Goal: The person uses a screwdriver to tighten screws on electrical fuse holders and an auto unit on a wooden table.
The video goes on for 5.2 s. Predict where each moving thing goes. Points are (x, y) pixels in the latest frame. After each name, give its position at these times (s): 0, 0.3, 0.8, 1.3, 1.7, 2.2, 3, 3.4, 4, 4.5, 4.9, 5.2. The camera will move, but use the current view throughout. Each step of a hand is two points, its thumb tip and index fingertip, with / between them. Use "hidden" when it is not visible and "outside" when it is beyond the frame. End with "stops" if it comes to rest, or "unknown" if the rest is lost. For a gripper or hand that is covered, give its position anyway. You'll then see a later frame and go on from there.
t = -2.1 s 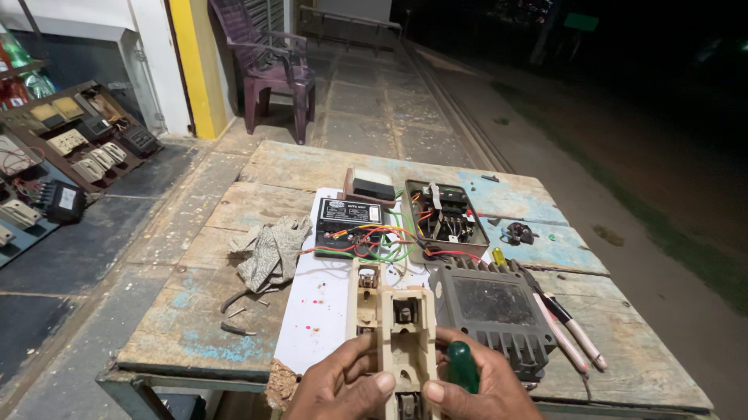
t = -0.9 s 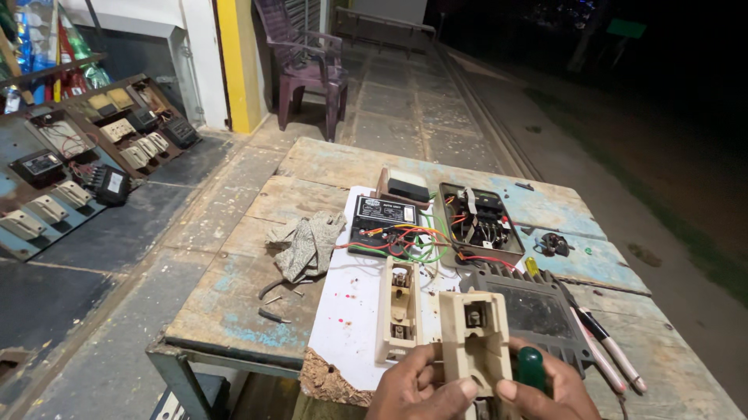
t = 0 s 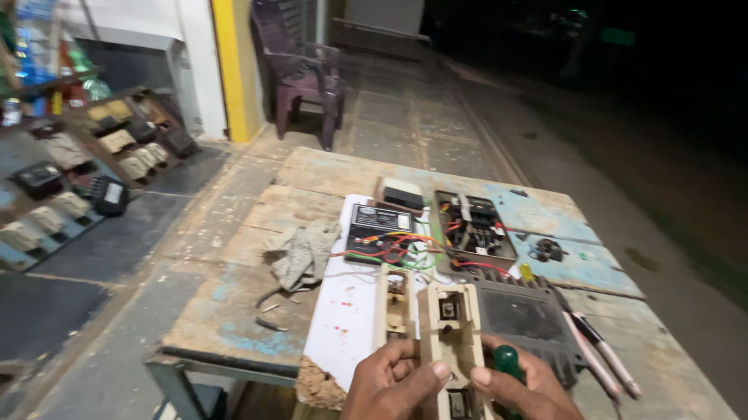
cream ceramic fuse holder: (452, 354) (364, 311) (248, 282) (267, 270) (267, 269) (281, 279) (250, 254) (288, 298) (372, 335) (384, 334) (488, 301) (635, 296)
green-handled screwdriver: (508, 371) (470, 346) (458, 355) (454, 357) (450, 357) (451, 360) (445, 361) (438, 358) (436, 371) (450, 374) (539, 358) (695, 320)
left hand: (438, 367)/(437, 350) (342, 318)/(345, 316) (254, 288)/(221, 283) (279, 284)/(240, 251) (273, 290)/(244, 257) (276, 306)/(258, 273) (259, 270)/(231, 249) (269, 298)/(272, 282) (342, 333)/(350, 317) (355, 345)/(358, 307) (472, 317)/(457, 278) (620, 371)/(601, 328)
right hand: (480, 367)/(468, 336) (432, 338)/(431, 317) (418, 345)/(422, 327) (414, 346)/(417, 332) (410, 348)/(410, 333) (410, 350)/(412, 338) (405, 356)/(410, 338) (396, 353)/(399, 336) (397, 361)/(398, 333) (413, 365)/(408, 332) (497, 359)/(494, 312) (658, 315)/(652, 325)

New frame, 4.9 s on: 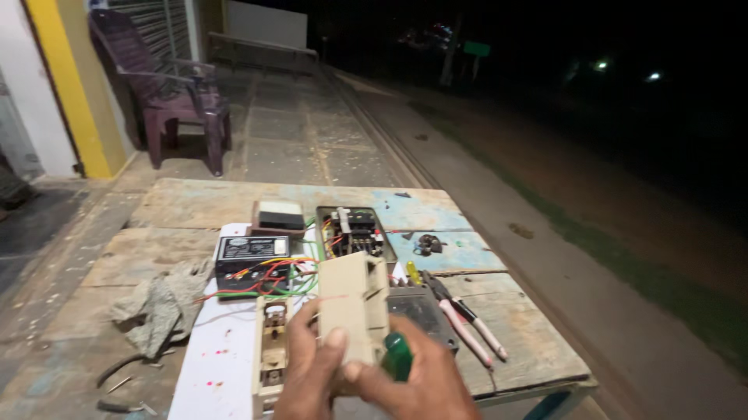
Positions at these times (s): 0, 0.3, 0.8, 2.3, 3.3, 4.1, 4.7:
cream ceramic fuse holder: (353, 313) (482, 275) (507, 307) (459, 311) stops
green-handled screwdriver: (397, 359) (525, 285) (528, 308) (268, 255) (257, 262) (271, 265) (258, 264)
left hand: (336, 334)/(327, 295) (468, 349)/(456, 312) (461, 376)/(456, 346) (261, 316)/(264, 305) (267, 315)/(265, 312) (269, 309)/(266, 310) (254, 313)/(270, 298)
right hand: (355, 373)/(359, 323) (498, 288)/(499, 296) (513, 318)/(532, 323) (289, 195)/(272, 231) (262, 213)/(254, 240) (294, 192)/(273, 218) (248, 216)/(244, 205)

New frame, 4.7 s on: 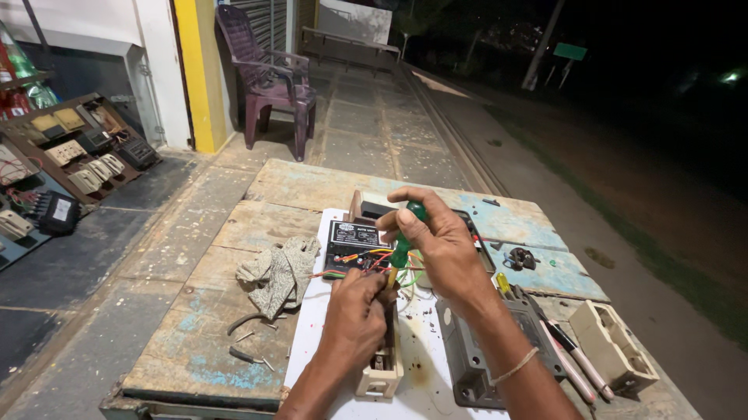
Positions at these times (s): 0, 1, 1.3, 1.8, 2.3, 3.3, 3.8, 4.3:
left hand: (373, 302)/(388, 291) (376, 312)/(382, 301) (385, 313)/(386, 309) (383, 314)/(382, 311) (382, 314)/(379, 312) (372, 306)/(380, 303) (369, 307)/(381, 299) (376, 311)/(384, 303)
right hand: (400, 211)/(390, 199) (393, 246)/(400, 198) (427, 206)/(406, 222) (429, 202)/(408, 228) (422, 190)/(407, 218) (384, 241)/(400, 208) (397, 238)/(406, 204) (396, 242)/(405, 209)

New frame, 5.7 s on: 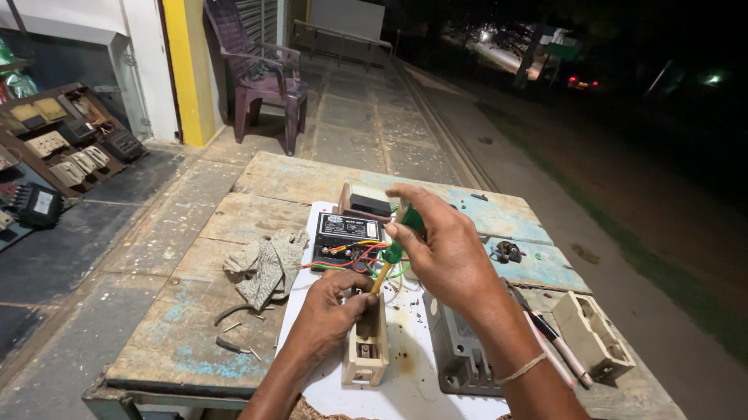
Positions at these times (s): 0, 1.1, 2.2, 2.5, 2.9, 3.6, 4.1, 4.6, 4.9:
right hand: (389, 226)/(395, 192) (385, 237)/(394, 179) (381, 243)/(395, 199) (374, 248)/(378, 194) (390, 216)/(395, 201) (387, 218)/(387, 191) (385, 229)/(390, 185) (383, 235)/(387, 196) (381, 238)/(381, 196)

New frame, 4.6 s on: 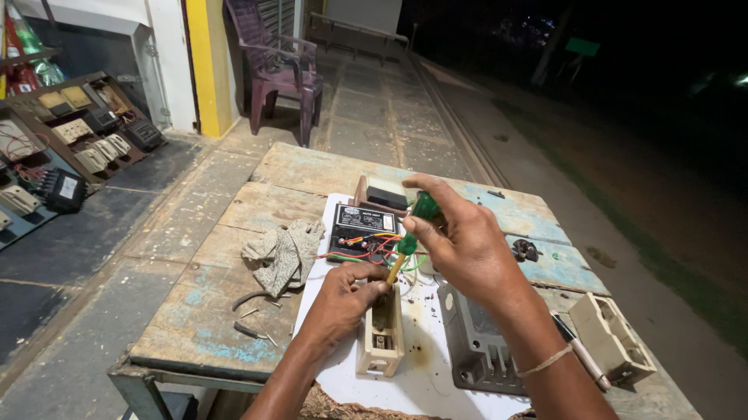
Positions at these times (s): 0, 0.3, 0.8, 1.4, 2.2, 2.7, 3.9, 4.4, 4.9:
green-handled screwdriver: (407, 246) (405, 248) (410, 244) (408, 244) (400, 243) (449, 223) (465, 267) (247, 224) (265, 228)
grey patterned rag: (282, 255) (282, 255) (282, 255) (282, 255) (282, 255) (282, 255) (282, 255) (277, 259) (376, 143)
left hand: (384, 288)/(391, 283) (385, 290)/(392, 285) (386, 289)/(392, 284) (385, 290)/(393, 285) (380, 288)/(390, 280) (370, 266)/(380, 252) (410, 303)/(405, 286) (236, 276)/(242, 274) (265, 270)/(267, 292)
right hand: (407, 226)/(411, 187) (404, 229)/(406, 186) (404, 222)/(416, 180) (398, 215)/(416, 195) (389, 214)/(410, 205) (464, 181)/(473, 166) (547, 300)/(534, 302) (276, 252)/(276, 227) (392, 150)/(402, 133)

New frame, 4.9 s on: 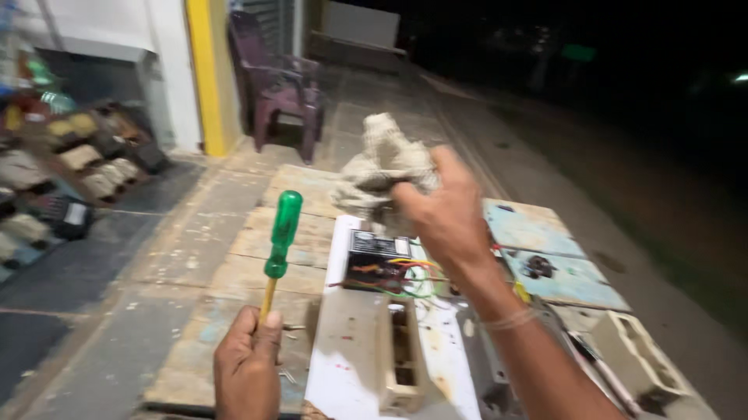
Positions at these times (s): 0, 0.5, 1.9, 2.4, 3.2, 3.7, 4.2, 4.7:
green-handled screwdriver: (275, 270) (393, 294) (381, 291) (373, 297) (295, 321) (292, 333) (280, 343) (312, 336)
grey patterned rag: (383, 175) (428, 378) (442, 354) (439, 366) (408, 391) (406, 357) (399, 330) outside
left hand: (276, 314)/(278, 336) (389, 333)/(390, 334) (390, 341)/(396, 338) (385, 348)/(394, 358) (316, 368)/(324, 359) (314, 380)/(326, 366) (310, 384)/(309, 365) (335, 387)/(338, 368)
right hand: (405, 189)/(414, 171) (444, 410)/(439, 386) (457, 405)/(439, 368) (452, 397)/(438, 376) outside/(341, 403) (333, 379)/(336, 360) (336, 346)/(340, 336) outside

